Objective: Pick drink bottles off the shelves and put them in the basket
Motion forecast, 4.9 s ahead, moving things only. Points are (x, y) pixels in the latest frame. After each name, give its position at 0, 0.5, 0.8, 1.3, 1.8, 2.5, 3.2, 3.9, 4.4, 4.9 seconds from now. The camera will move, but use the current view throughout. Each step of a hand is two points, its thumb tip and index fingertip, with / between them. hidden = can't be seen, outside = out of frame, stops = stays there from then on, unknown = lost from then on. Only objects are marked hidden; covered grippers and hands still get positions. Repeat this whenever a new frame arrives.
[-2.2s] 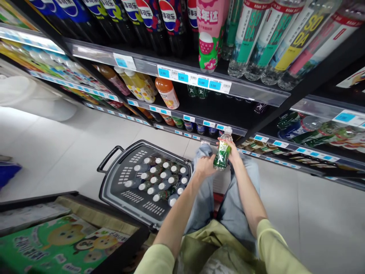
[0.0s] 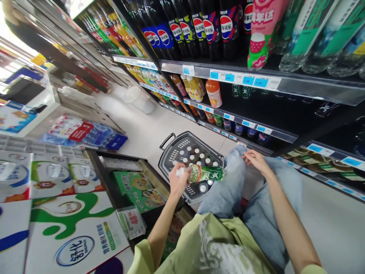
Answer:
green-label drink bottle with white cap: (200, 174) (198, 179) (196, 181) (198, 180) (200, 180) hidden hidden hidden hidden hidden
left hand: (191, 169)/(186, 172) (198, 176)/(195, 176) (198, 178)/(195, 177) (201, 178)/(199, 176) (202, 178)/(199, 175) (204, 175)/(202, 172) (245, 164)/(242, 156) (242, 158)/(241, 156) (240, 157)/(239, 156) (240, 157)/(239, 156)
right hand: (243, 152)/(245, 155) (242, 153)/(244, 155) (241, 153)/(244, 155) (240, 153)/(243, 154) (240, 153)/(242, 154) (239, 152)/(240, 153) (244, 155)/(241, 155) (246, 118)/(248, 111) unknown

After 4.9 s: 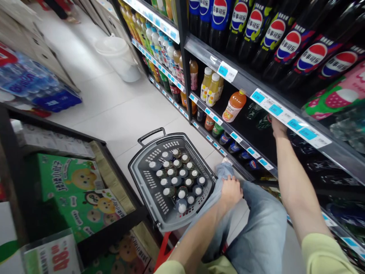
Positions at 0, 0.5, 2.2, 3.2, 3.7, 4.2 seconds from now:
green-label drink bottle with white cap: (265, 121) (278, 159) (251, 185) (253, 187) (257, 186) (257, 188)
left hand: (240, 188)/(237, 185) (242, 187)/(239, 174) (247, 204)/(255, 180) (249, 205)/(256, 183) (246, 199)/(259, 188) (246, 200)/(259, 188)
right hand: (269, 112)/(270, 113) (302, 157)/(301, 156) unknown

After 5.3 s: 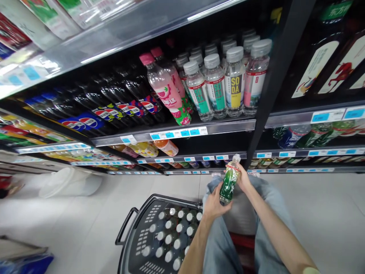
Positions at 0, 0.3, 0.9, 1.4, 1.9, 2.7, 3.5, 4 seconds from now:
green-label drink bottle with white cap: (230, 181) (232, 182) (233, 180) (235, 180) (235, 180) (234, 182) (233, 183) (244, 185)
left hand: (230, 203)/(222, 181) (231, 204)/(224, 183) (232, 202)/(222, 184) (232, 201)/(224, 183) (233, 203)/(224, 184) (234, 203)/(224, 184) (231, 205)/(226, 187) (243, 206)/(236, 185)
right hand: (235, 162)/(231, 163) (238, 163)/(235, 163) stops

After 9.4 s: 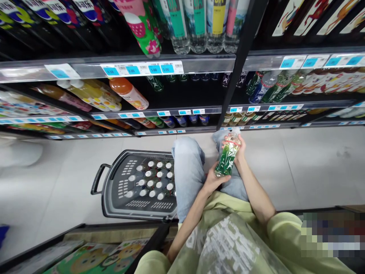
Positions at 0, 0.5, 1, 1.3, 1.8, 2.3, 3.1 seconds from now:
green-label drink bottle with white cap: (228, 155) (226, 154) (227, 153) (227, 153) (224, 157) (218, 154) (127, 171)
left hand: (231, 176)/(224, 165) (229, 175)/(219, 160) (230, 175)/(222, 164) (227, 171)/(220, 157) (236, 143)/(231, 131) (226, 161)/(222, 148) (109, 172)/(91, 171)
right hand: (237, 133)/(230, 135) (234, 134)/(229, 135) (235, 133)/(228, 135) (235, 134)/(230, 135) (231, 135)/(224, 138) (226, 136)/(215, 141) (227, 135)/(220, 137)

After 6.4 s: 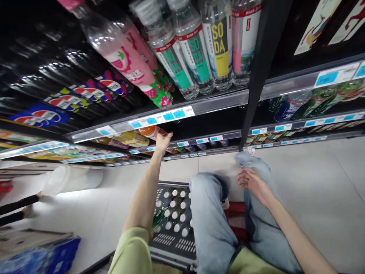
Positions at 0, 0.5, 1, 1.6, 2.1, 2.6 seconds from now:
green-label drink bottle with white cap: hidden hidden hidden (225, 175) (220, 183) (218, 182)
right hand: (247, 172)/(241, 171) (255, 161)/(249, 164) (255, 163)/(248, 164) (247, 166)/(239, 164) (236, 180)/(233, 178) (234, 177)/(231, 181)

